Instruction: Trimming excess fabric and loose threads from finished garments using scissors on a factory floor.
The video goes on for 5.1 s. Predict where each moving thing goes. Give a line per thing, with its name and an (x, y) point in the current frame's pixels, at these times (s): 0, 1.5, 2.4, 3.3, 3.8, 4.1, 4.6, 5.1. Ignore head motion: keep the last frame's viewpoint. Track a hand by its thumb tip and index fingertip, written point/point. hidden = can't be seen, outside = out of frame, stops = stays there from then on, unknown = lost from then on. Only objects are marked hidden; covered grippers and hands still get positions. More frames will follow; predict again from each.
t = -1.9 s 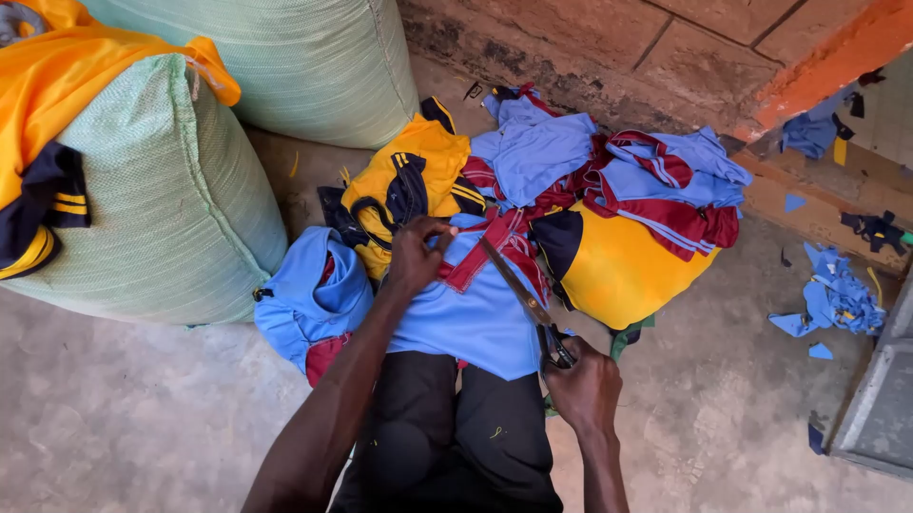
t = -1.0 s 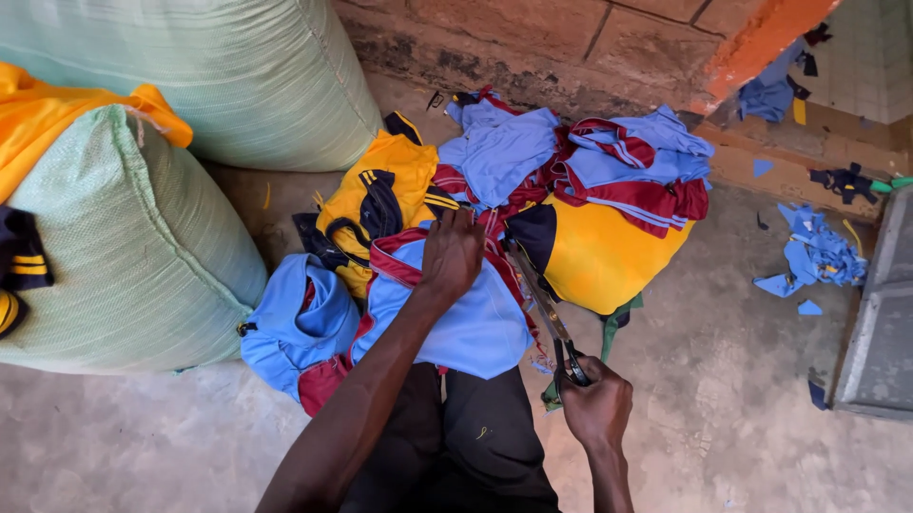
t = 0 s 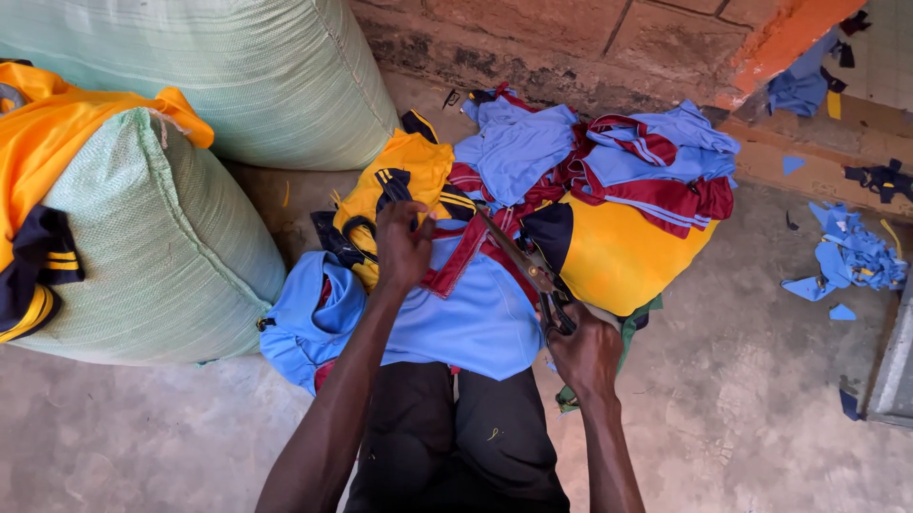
large black-handled scissors: (535, 274) (554, 336) (560, 359) (526, 337) (520, 333) (516, 330) (516, 334) (509, 331)
light blue shirt with maroon sleeves: (465, 302) (446, 277) (454, 279) (442, 280) stops
left hand: (433, 215)/(426, 210) (431, 311)/(420, 289) (450, 299)/(456, 297) (423, 283)/(422, 286) (418, 286)/(419, 287) (420, 287)/(421, 288) (417, 284)/(417, 287) (386, 274)/(387, 280)
right hand: (558, 329)/(561, 315) (568, 383)/(579, 376) (597, 410)/(596, 388) (584, 386)/(579, 374) (568, 370)/(571, 365) (564, 364)/(565, 359) (569, 377)/(563, 363) (558, 367)/(558, 358)

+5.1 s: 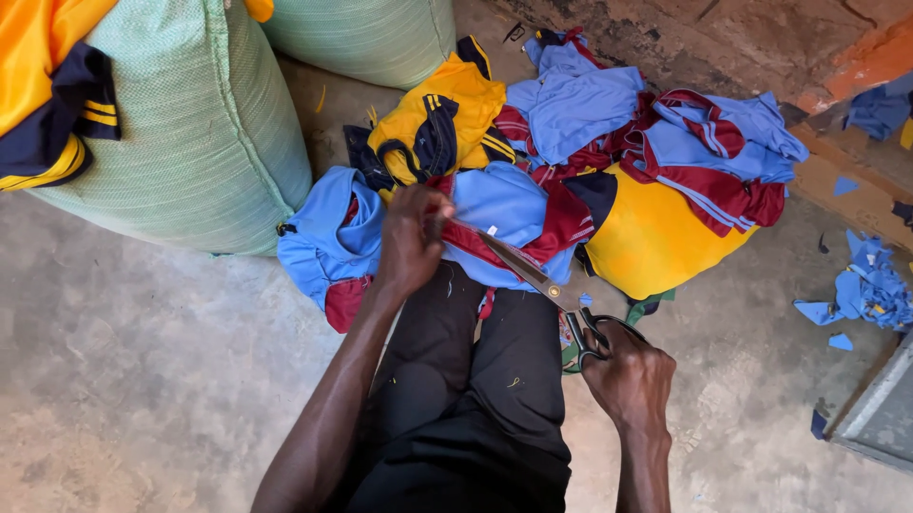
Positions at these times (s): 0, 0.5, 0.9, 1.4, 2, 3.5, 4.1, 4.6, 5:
large black-handled scissors: (553, 292) (545, 289) (542, 285) (538, 285) (534, 297) (732, 205) (623, 246) (550, 273) (504, 293)
light blue shirt with maroon sleeves: (505, 225) (504, 225) (506, 223) (506, 223) (500, 226) (528, 245) (500, 229) stops
left hand: (448, 207)/(446, 213) (458, 232)/(459, 212) (463, 223)/(466, 215) (442, 192)/(448, 190) (378, 163)/(384, 162) (459, 265)/(458, 250) (414, 246)/(406, 242) (389, 213)/(375, 185) (426, 244)/(425, 219)
right hand: (597, 338)/(599, 329) (590, 348)/(589, 323) (581, 334)/(583, 318) (587, 349)/(580, 321) (576, 360)/(573, 334) (659, 248)/(700, 269) (582, 289)/(590, 305) (533, 331)/(564, 352) (496, 354)/(534, 358)

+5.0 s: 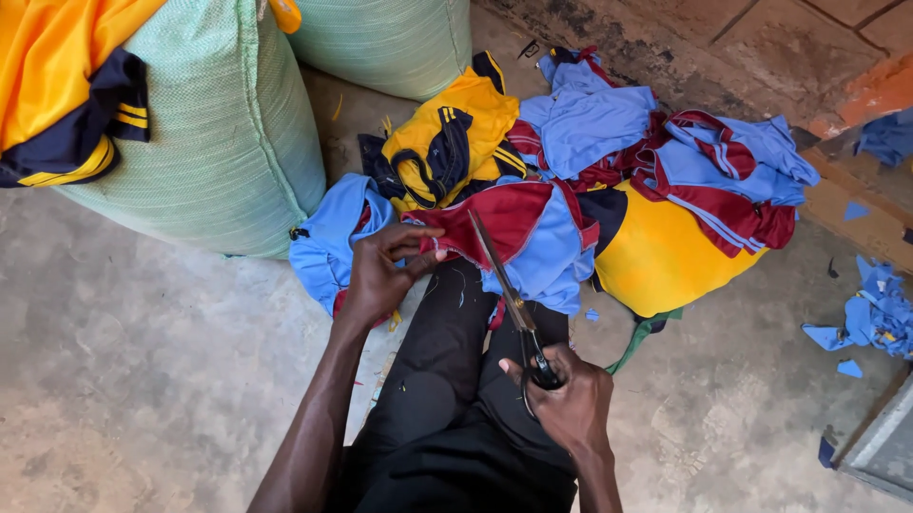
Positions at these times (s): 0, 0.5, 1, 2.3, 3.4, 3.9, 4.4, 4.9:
large black-handled scissors: (516, 306) (516, 325) (512, 319) (510, 316) (512, 300) stops
light blue shirt with maroon sleeves: (514, 242) (518, 244) (526, 249) (529, 242) (535, 237) stops
left hand: (442, 256)/(441, 231) (385, 228)/(405, 247) (440, 249)/(436, 210) (468, 248)/(454, 193) (472, 226)/(453, 164) (482, 247)/(472, 186) (472, 245)/(460, 183) (493, 267)/(473, 181)
right hand: (506, 367)/(544, 373) (517, 383)/(547, 381) (540, 372)/(550, 372) (509, 364)/(538, 383) (503, 349)/(538, 368) (496, 352)/(538, 373) (490, 361)/(532, 368) (492, 359)/(534, 366)

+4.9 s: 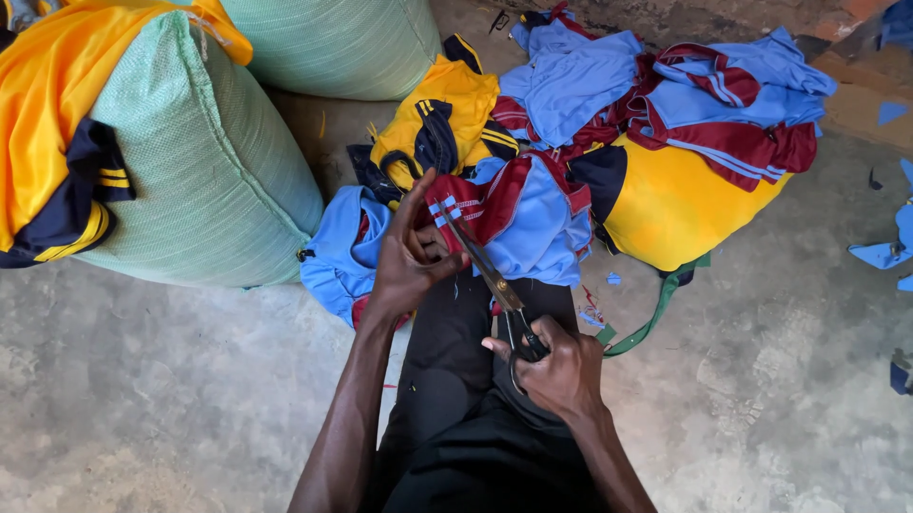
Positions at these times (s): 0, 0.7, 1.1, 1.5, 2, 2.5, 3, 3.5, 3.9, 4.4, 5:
large black-handled scissors: (501, 286) (495, 289) (498, 291) (499, 290) (500, 289) (504, 287) (506, 289) (508, 285) (512, 291) (516, 292) (527, 284)
left hand: (469, 253)/(431, 172) (440, 231)/(415, 179) (457, 243)/(427, 177) (460, 248)/(426, 176) (452, 232)/(426, 178) (452, 231)/(414, 168) (458, 238)/(422, 176) (477, 257)/(436, 181) (461, 233)/(435, 177) (442, 207)/(432, 182) (470, 224)/(460, 190)
right hand: (491, 344)/(535, 344) (488, 345)/(539, 354) (484, 349)/(536, 357) (491, 344)/(540, 360) (496, 339)/(529, 357) (502, 339)/(539, 352) (498, 340)/(536, 347) (500, 335)/(540, 349) (504, 338)/(545, 348) (511, 336)/(548, 346) (523, 332)/(564, 330)

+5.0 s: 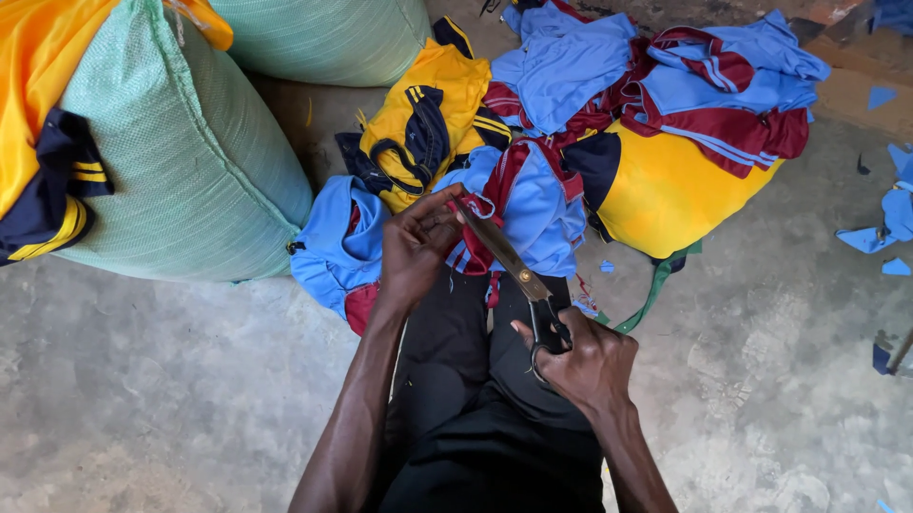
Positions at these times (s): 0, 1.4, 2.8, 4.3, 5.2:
large black-handled scissors: (524, 276) (509, 311) (531, 259) (532, 272) (541, 277)
left hand: (466, 216)/(455, 182) (434, 199)/(436, 190) (446, 203)/(450, 189) (456, 208)/(446, 177) (443, 209)/(443, 198)
right hand: (520, 326)/(562, 323) (564, 367)/(556, 351) (549, 319)/(562, 315) (561, 323)/(564, 319) (572, 340)/(576, 323)

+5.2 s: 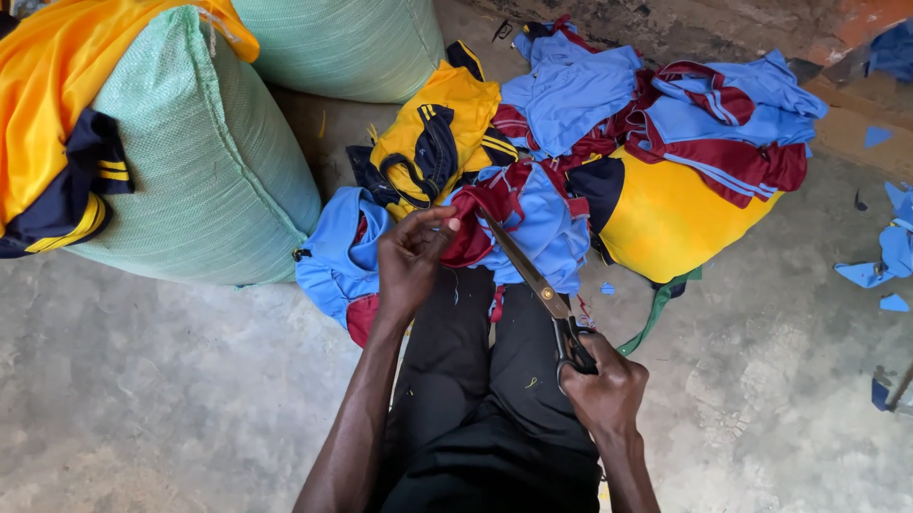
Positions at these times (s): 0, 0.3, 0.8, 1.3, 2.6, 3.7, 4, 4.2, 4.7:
large black-handled scissors: (546, 295) (538, 304) (538, 303) (613, 304) (631, 287) (666, 212) (555, 274) (535, 275) (530, 284)
light blue shirt with maroon sleeves: (519, 222) (521, 225) (518, 227) (520, 215) (509, 248) (511, 237) (500, 239) (510, 230) (511, 233)
left hand: (456, 224)/(456, 213) (455, 227)/(460, 222) (424, 238)/(429, 239) (372, 226)/(389, 219) (541, 321)/(489, 273) (408, 266)/(390, 253) (354, 262)/(350, 251) (392, 261)/(388, 265) (394, 281)/(390, 291)
right hand: (575, 359)/(579, 342) (580, 357)/(579, 352) (575, 364)/(574, 349) (603, 355)/(618, 363) (613, 328)/(626, 340) (621, 276)/(625, 286) (540, 332)/(553, 336) (534, 326)/(545, 329) (532, 337)/(543, 342)

